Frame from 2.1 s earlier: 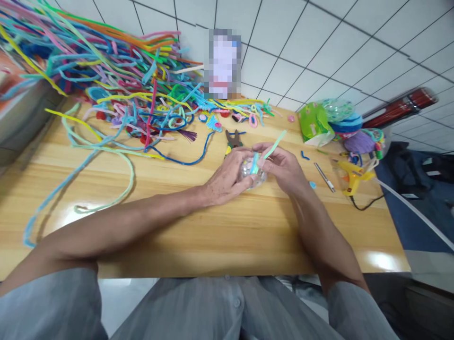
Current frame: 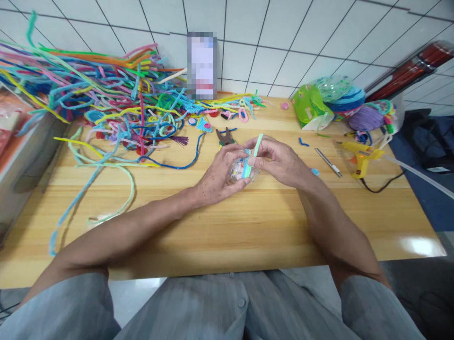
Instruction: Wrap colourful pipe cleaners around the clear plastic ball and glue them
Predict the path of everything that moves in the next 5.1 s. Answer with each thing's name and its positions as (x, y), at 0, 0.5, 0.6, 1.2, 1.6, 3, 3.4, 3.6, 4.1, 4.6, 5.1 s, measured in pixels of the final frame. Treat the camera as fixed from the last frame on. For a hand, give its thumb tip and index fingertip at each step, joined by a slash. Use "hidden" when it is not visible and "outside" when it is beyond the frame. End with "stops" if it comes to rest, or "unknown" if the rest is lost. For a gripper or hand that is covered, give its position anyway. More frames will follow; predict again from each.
light green pipe cleaner: (255, 154) (258, 157) (259, 157) (257, 156) (255, 156) (250, 155) (249, 157) (249, 158) (248, 158) (247, 160) (245, 163)
left hand: (248, 181)/(250, 156) (250, 179)/(248, 154) (250, 180)/(249, 154) (249, 182)/(251, 158) (246, 182)/(250, 158) (246, 173)/(241, 154) (246, 175)/(241, 154) (247, 179)/(243, 150) (247, 174)/(246, 146) (247, 176)/(245, 149) (245, 174)/(244, 150)

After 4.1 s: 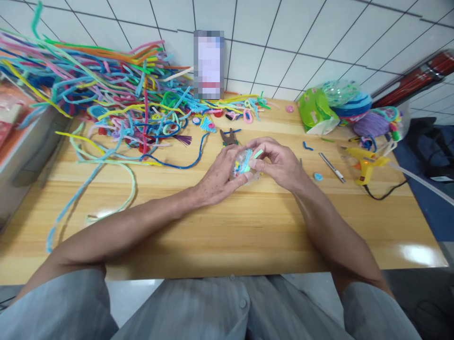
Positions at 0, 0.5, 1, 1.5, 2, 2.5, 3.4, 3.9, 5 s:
clear plastic ball: (245, 166) (245, 165) (244, 165) (244, 164) (242, 164) (241, 166) (241, 166) (245, 172) (230, 164)
light green pipe cleaner: (253, 161) (252, 163) (249, 165) (251, 165) (249, 165) (248, 166) (248, 165) (248, 172) (223, 193)
left hand: (250, 177)/(251, 148) (250, 179)/(250, 151) (249, 177)/(249, 152) (250, 175)/(246, 148) (249, 178)/(244, 150) (247, 180)/(244, 153) (247, 178)/(245, 155) (245, 185)/(247, 157) (213, 137)/(231, 144)
right hand: (245, 164)/(252, 162) (248, 163)/(253, 162) (250, 162)/(254, 163) (250, 165)/(254, 162) (249, 166)/(254, 164) (248, 168)/(254, 155) (245, 170)/(251, 156) (425, 227)/(392, 254) (312, 195)/(310, 201)

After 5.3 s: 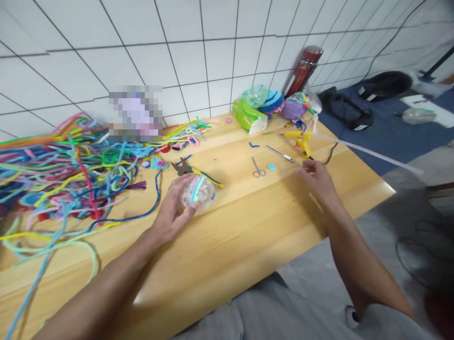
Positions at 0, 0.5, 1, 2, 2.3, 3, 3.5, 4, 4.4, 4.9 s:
light green pipe cleaner: (198, 192) (200, 189) (197, 183) stops
yellow hot glue gun: (302, 140) (299, 137) (272, 136) (233, 174) stops
left hand: (197, 202)/(194, 178) (200, 202)/(194, 177) (199, 197)/(190, 172) stops
right hand: (294, 168)/(301, 165) (297, 152)/(307, 147) (264, 149)/(267, 145) (231, 186)/(229, 185) (228, 187)/(228, 186) (227, 186)/(236, 189) (226, 189)/(229, 188) stops

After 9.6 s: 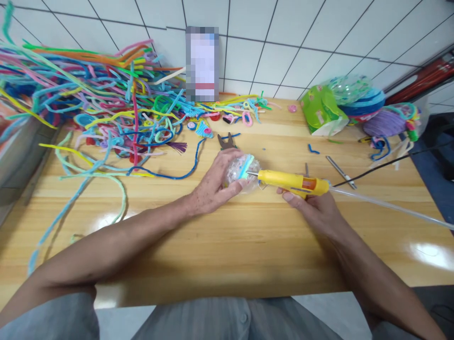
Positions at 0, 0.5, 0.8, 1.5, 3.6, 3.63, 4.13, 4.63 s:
yellow hot glue gun: (293, 182) (294, 181) (295, 181) (295, 182) (376, 156) (376, 156) (372, 153) (372, 153)
right hand: (279, 191)/(276, 192) (280, 191)/(277, 192) (281, 191)/(277, 192) (280, 191)/(279, 191) (379, 173)/(379, 170) (380, 175)/(380, 173) (373, 177)/(370, 177) (382, 166)/(374, 166)

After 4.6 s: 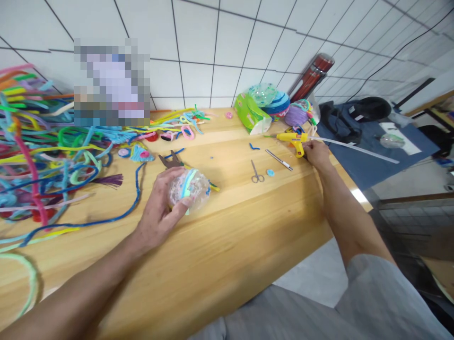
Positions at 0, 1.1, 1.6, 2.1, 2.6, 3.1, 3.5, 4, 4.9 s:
pink button: (229, 115) (229, 115) (229, 115) (229, 115) (221, 125) (212, 137) stops
right hand: (305, 148)/(300, 148) (223, 129)/(221, 131) (212, 142)/(209, 141) (219, 136)/(219, 136) (227, 113)/(226, 115) (213, 136)/(210, 139) (224, 131)/(219, 130) (230, 139)/(230, 141) (220, 139)/(218, 138)

